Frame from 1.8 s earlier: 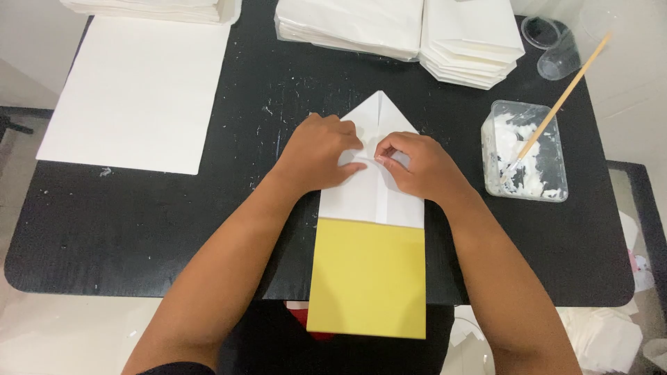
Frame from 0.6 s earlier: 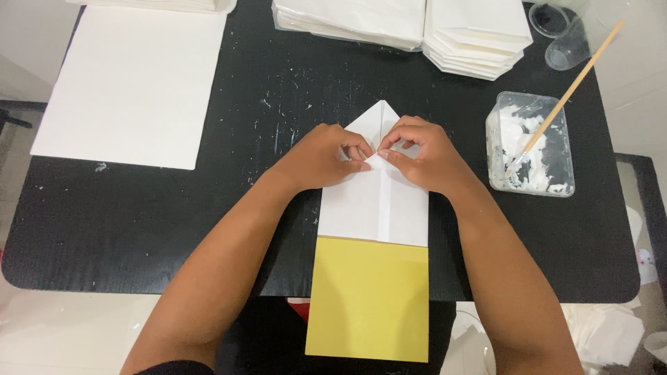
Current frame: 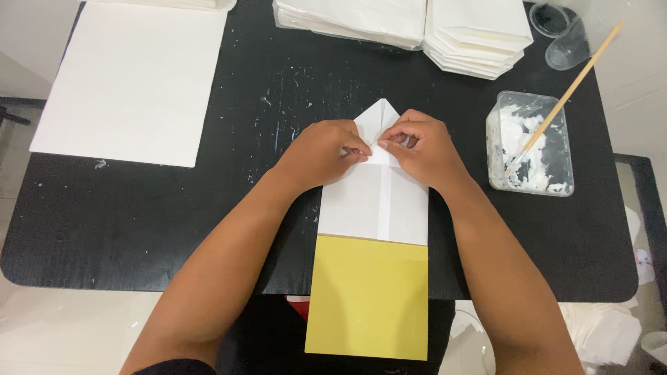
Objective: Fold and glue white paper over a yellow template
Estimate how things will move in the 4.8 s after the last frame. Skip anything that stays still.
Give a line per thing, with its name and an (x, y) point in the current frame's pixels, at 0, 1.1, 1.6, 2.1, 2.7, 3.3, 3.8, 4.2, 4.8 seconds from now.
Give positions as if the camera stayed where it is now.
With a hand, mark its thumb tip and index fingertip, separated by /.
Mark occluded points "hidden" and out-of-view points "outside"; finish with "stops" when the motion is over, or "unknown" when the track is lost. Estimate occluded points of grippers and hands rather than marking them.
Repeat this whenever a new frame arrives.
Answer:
white paper sleeve on yellow template: (373, 225) (374, 223) (373, 214) (374, 211) (385, 216) (382, 243) (383, 247) (383, 247) (393, 230)
left hand: (364, 159)/(370, 156) (374, 162)/(378, 148) (373, 147)/(371, 104) (374, 137)/(356, 98) (364, 144)/(354, 124) (367, 142)/(356, 138) (364, 140)/(360, 134) (358, 142)/(361, 135) (347, 129)/(348, 103)
right hand: (384, 143)/(379, 141) (399, 124)/(411, 125) (387, 133)/(411, 117) (384, 141)/(409, 92) (385, 146)/(407, 88) (359, 178)/(370, 118) (356, 178)/(367, 124) (357, 178)/(368, 127) (375, 152)/(390, 103)

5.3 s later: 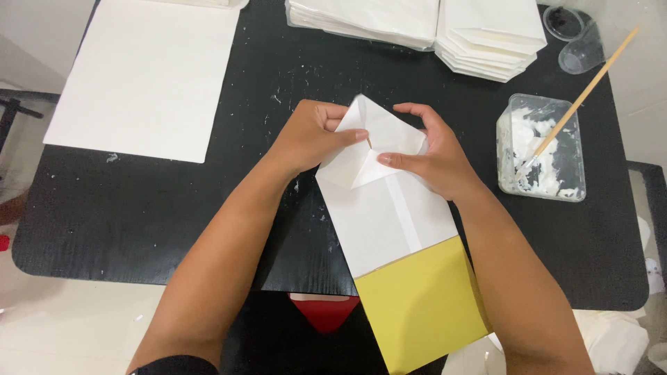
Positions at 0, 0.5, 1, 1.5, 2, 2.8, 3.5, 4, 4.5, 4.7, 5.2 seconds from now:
white paper sleeve on yellow template: (398, 234) (388, 245) (395, 237) (402, 230) (394, 235) stops
left hand: (369, 138)/(365, 120) (369, 137)/(373, 130) (378, 125)/(373, 94) (369, 123)/(376, 106) (378, 132)/(381, 113) (379, 137)/(381, 104) (365, 124)/(385, 103) (375, 151)/(395, 132) (374, 142)/(373, 116) (377, 151)/(376, 112) (381, 161)/(384, 111)
right hand: (382, 159)/(397, 108) (370, 173)/(380, 122) (379, 162)/(391, 110) (388, 149)/(405, 100) (378, 156)/(391, 110) (378, 155)/(390, 122) (379, 151)/(392, 129) (384, 150)/(397, 131) (391, 145)/(402, 128) (387, 138)/(399, 133) (403, 127)/(409, 139)

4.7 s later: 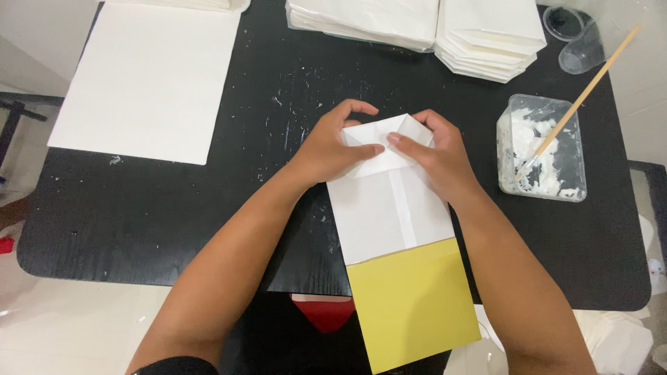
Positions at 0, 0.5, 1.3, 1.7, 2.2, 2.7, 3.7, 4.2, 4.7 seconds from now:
white paper sleeve on yellow template: (396, 232) (396, 236) (388, 231) (383, 229) (385, 230) (383, 229) (382, 232) (384, 234) (388, 233)
left hand: (376, 152)/(375, 112) (380, 161)/(383, 111) (381, 141)/(373, 127) (375, 144)/(372, 126) (375, 144)/(373, 127) (375, 146)/(373, 128) (375, 147)/(371, 129) (374, 151)/(374, 131) (363, 126)/(374, 129)
right hand: (386, 139)/(398, 133) (403, 127)/(409, 140) (390, 140)/(409, 129) (395, 136)/(404, 128) (398, 141)/(408, 129) (396, 141)/(405, 130) (397, 139)/(403, 127) (420, 120)/(413, 132) (389, 144)/(406, 135)

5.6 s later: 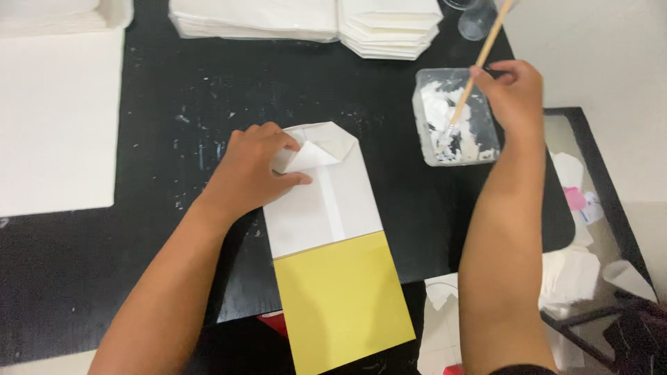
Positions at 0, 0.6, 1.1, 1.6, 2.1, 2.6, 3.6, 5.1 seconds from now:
wooden glue brush: (480, 63) (530, 57) (523, 57) (562, 52) (575, 54) (481, 59) (406, 68) (406, 67)
left hand: (304, 181)/(296, 155) (307, 182)/(297, 157) (306, 182)/(297, 154) (299, 173)/(298, 145) (302, 166)/(309, 152) (328, 172)/(331, 146) (367, 218)/(339, 183) (371, 232)/(340, 208)
right hand: (473, 67)/(490, 69) (553, 32)/(545, 38) (536, 38)/(527, 46) (591, 40)/(576, 39) (589, 52)/(581, 29) (510, 44)/(499, 50) (376, 96)/(381, 95) (360, 110)/(365, 109)

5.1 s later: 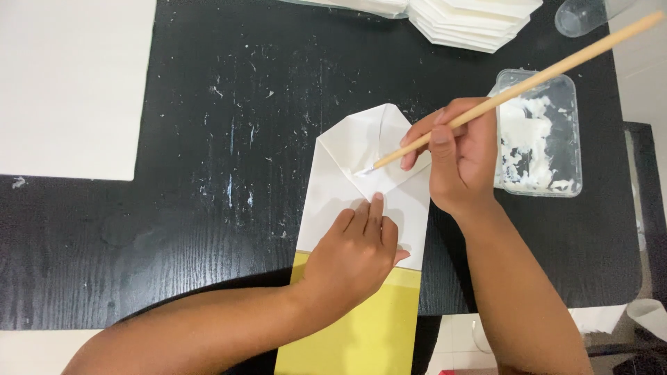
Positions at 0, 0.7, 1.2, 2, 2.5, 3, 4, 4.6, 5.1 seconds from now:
wooden glue brush: (526, 85) (535, 100) (533, 90) (531, 90) (495, 92) (502, 95) (492, 88) (498, 85) (514, 86)
left hand: (408, 253)/(378, 222) (408, 253)/(378, 223) (409, 255)/(375, 230) (338, 188)/(354, 168) (343, 189)/(368, 182) (330, 191)/(359, 169) (324, 184)/(360, 177) stops
right hand: (438, 125)/(441, 123) (459, 140)/(454, 132) (471, 120)/(469, 117) (466, 120)/(468, 119) (438, 133)/(440, 130) (466, 119)/(463, 114) (450, 115)/(450, 115) (457, 117)/(455, 113) (473, 109)/(472, 106)

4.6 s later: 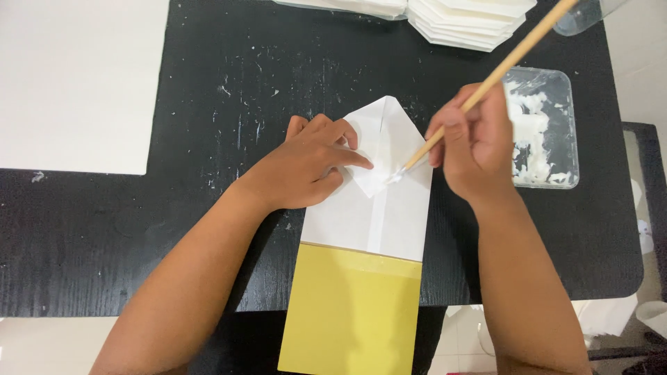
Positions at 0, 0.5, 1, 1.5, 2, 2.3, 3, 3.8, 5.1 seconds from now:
wooden glue brush: (493, 78) (507, 78) (525, 73) (521, 87) (510, 82) (496, 81) (514, 71) (619, 75) (583, 76)
left hand: (330, 178)/(363, 171) (330, 179)/(362, 170) (330, 179)/(363, 170) (321, 157)/(363, 133) (321, 153)/(363, 137) (327, 167)/(368, 163) (333, 162)/(370, 174) (366, 195)/(379, 158) (359, 164)/(369, 138)
right hand: (454, 109)/(453, 106) (469, 101)/(469, 98) (492, 90)/(489, 89) (452, 114)/(452, 110) (451, 117)/(450, 115) (459, 105)/(457, 105) (480, 86)/(485, 92) (603, 67)/(597, 83) (389, 181)/(384, 120)

